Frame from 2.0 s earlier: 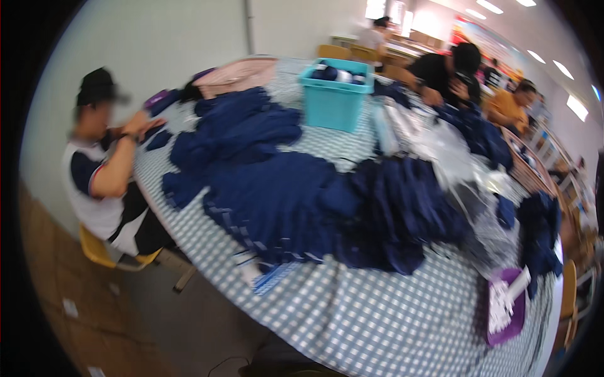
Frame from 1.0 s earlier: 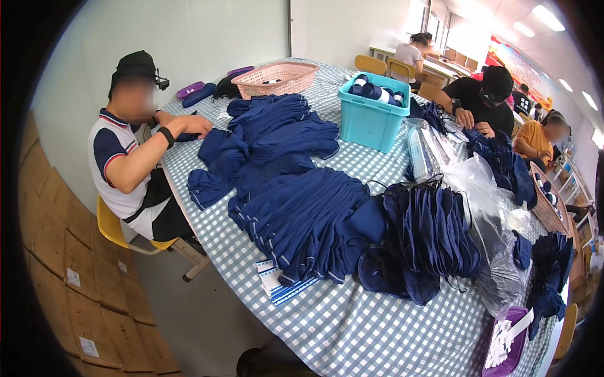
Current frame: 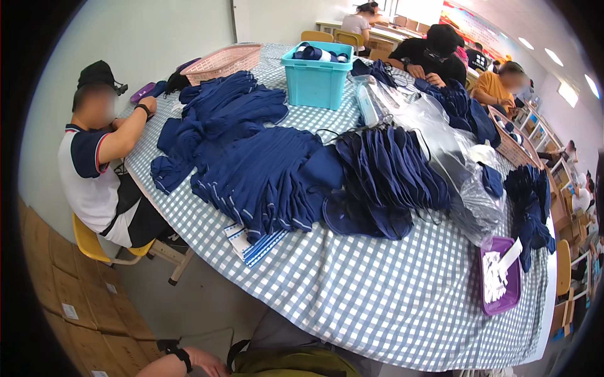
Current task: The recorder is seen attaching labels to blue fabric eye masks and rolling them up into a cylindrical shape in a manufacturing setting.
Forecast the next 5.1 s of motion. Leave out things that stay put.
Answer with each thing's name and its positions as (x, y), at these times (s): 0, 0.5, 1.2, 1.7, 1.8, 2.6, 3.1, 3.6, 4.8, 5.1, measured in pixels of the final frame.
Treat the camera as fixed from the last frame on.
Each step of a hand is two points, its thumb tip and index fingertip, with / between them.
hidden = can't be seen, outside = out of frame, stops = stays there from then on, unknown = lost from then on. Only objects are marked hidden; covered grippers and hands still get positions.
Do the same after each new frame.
navy sock with grip dots: hidden hidden hidden (310, 184) (310, 184) (309, 188) (288, 133) (343, 260) (419, 293) (419, 293)
left hand: (226, 371)/(226, 374) (174, 359)/(184, 348) (317, 181)/(320, 176) (280, 205)/(285, 200) (281, 197)/(284, 191) (295, 213)/(301, 202) (249, 97)/(246, 94) (348, 262)/(369, 241) (444, 243)/(453, 227) (398, 333)/(408, 333)
right hand: (386, 372)/(384, 372) outside (403, 318)/(404, 319) (386, 312)/(391, 305) (384, 314)/(391, 307) (381, 317)/(386, 313) (380, 318)/(385, 317) (393, 319)/(404, 309) (404, 345)/(444, 323) (405, 348)/(418, 340)

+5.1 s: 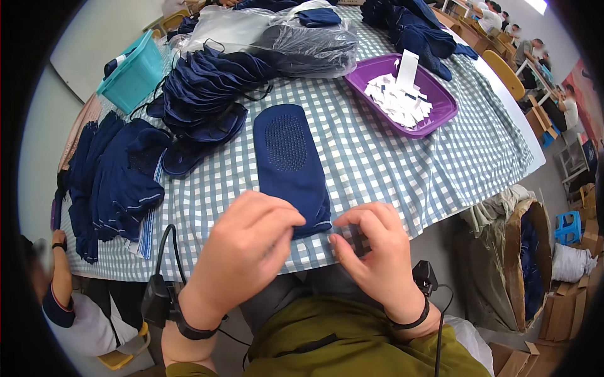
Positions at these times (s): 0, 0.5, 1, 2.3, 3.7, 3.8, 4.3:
navy sock with grip dots: (291, 168) (290, 170) (287, 168) (291, 172) (275, 175) (275, 175) (290, 170)
left hand: (290, 228)/(298, 220) (289, 230)/(286, 205) (279, 220)/(270, 215) (295, 248)/(299, 234) (241, 131)/(245, 140) (242, 129)/(247, 137) (270, 124)/(256, 114)
right hand: (338, 238)/(341, 220) (325, 232)/(326, 215) (311, 218)/(319, 205) (327, 237)/(333, 237) (328, 193)/(328, 193) (345, 182)/(343, 185) (306, 217)/(325, 189)

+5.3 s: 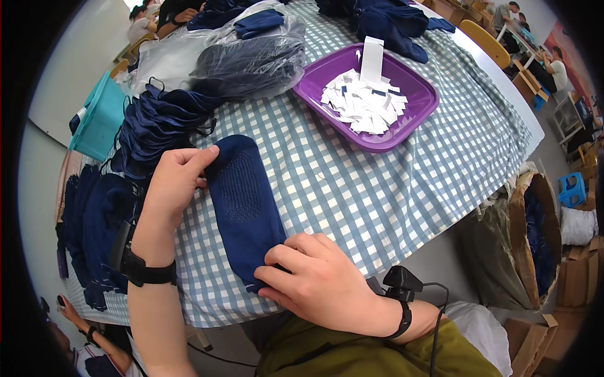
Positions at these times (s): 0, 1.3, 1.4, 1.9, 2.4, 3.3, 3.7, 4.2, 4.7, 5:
navy sock with grip dots: (244, 212) (252, 219) (248, 224) (246, 218) (244, 223) (240, 221) (238, 219) (246, 239) (241, 236) (246, 232)
left hand: (216, 150)/(218, 162) (222, 156)/(220, 153) (221, 164)/(227, 159) (268, 290)/(270, 279) (262, 309)/(249, 300) (250, 301)/(240, 295) (263, 295)/(256, 282) (250, 309)/(240, 297) (239, 309)/(237, 304) (254, 312)/(249, 298)
right hand: (269, 292)/(263, 277) (280, 292)/(272, 285) (299, 274)/(292, 271) (299, 282)/(278, 270) (293, 285)/(277, 282) (282, 271)/(274, 268) (284, 281)/(274, 265) (283, 312)/(272, 299) (283, 288)/(274, 286) (275, 289)/(272, 282)

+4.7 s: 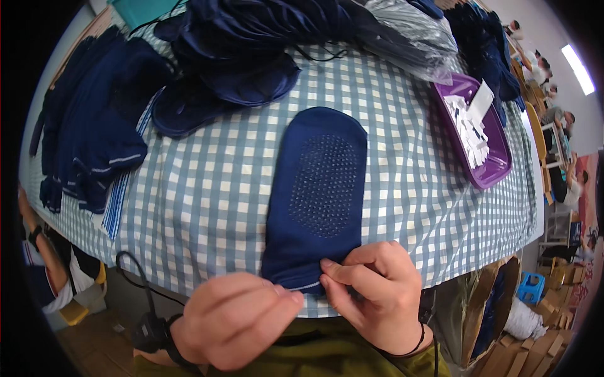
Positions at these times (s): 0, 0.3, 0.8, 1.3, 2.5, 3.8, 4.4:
navy sock with grip dots: (316, 200) (316, 196) (317, 196) (309, 203) (308, 209) (303, 229) (303, 223)
left hand: (284, 293)/(301, 293) (285, 294)/(298, 281) (286, 277)/(294, 261) (275, 285)/(285, 267) (275, 278)/(279, 266) (268, 284)/(284, 273) (270, 281)/(288, 259)
right hand: (330, 275)/(330, 273) (326, 275)/(332, 268) (318, 290)/(321, 271) (314, 274)/(318, 270) (303, 269)/(312, 262) (306, 288)/(312, 273) (297, 287)/(307, 275)

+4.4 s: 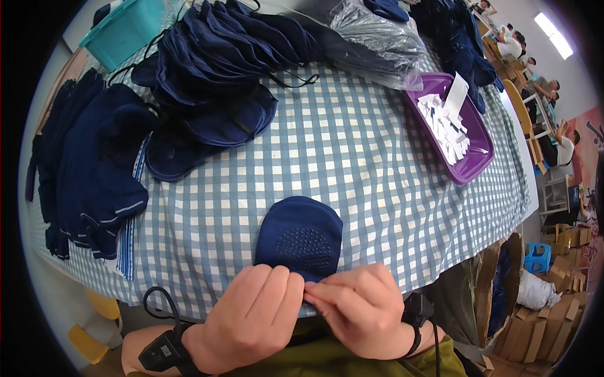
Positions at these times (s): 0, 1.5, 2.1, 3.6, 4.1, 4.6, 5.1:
navy sock with grip dots: (300, 242) (298, 257) (286, 271) (278, 224) (344, 284) (325, 327) (272, 347)
left hand: (279, 296)/(292, 276) (274, 292)/(284, 271) (272, 295)/(279, 279) (260, 296)/(265, 284) (256, 312)/(258, 311) outside/(268, 308) (222, 343)/(240, 313)
right hand: (303, 299)/(310, 288) (304, 304)/(312, 286) (304, 278)/(308, 278) (300, 240)/(289, 209) (341, 304)/(318, 260) (332, 327)/(312, 313) (266, 373)/(267, 331)

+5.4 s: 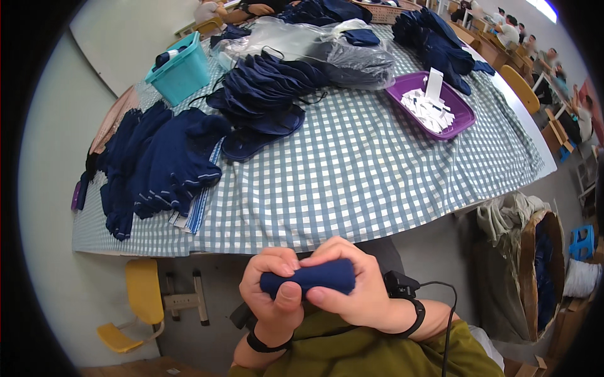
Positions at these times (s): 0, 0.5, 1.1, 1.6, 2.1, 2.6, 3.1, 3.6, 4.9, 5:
navy sock with grip dots: (310, 280) (327, 289) (355, 259) (353, 264) (371, 237) (368, 240) (393, 249) (440, 248) (357, 181) (352, 180)
navy eye mask with black straps: (259, 138) (259, 138) (259, 138) (234, 149) (281, 172) (288, 175) (311, 173) (311, 173) (294, 164) (295, 168)
left hand: (290, 289)/(285, 268) (325, 288)/(308, 274) (235, 145)/(212, 160) (195, 154)/(191, 159) (238, 190)/(227, 179) (258, 197)/(250, 194) (235, 204)/(229, 209) (427, 92)/(425, 89) (309, 191)/(299, 188) (312, 194)/(304, 189)
right hand: (301, 297)/(302, 264) (313, 315)/(304, 250) (349, 271)/(338, 242) (348, 274)/(335, 247) (373, 245)/(356, 221) (371, 246)/(353, 228) (387, 255)/(377, 231) (440, 253)/(425, 232) (356, 175)/(345, 178) (353, 173)/(342, 178)

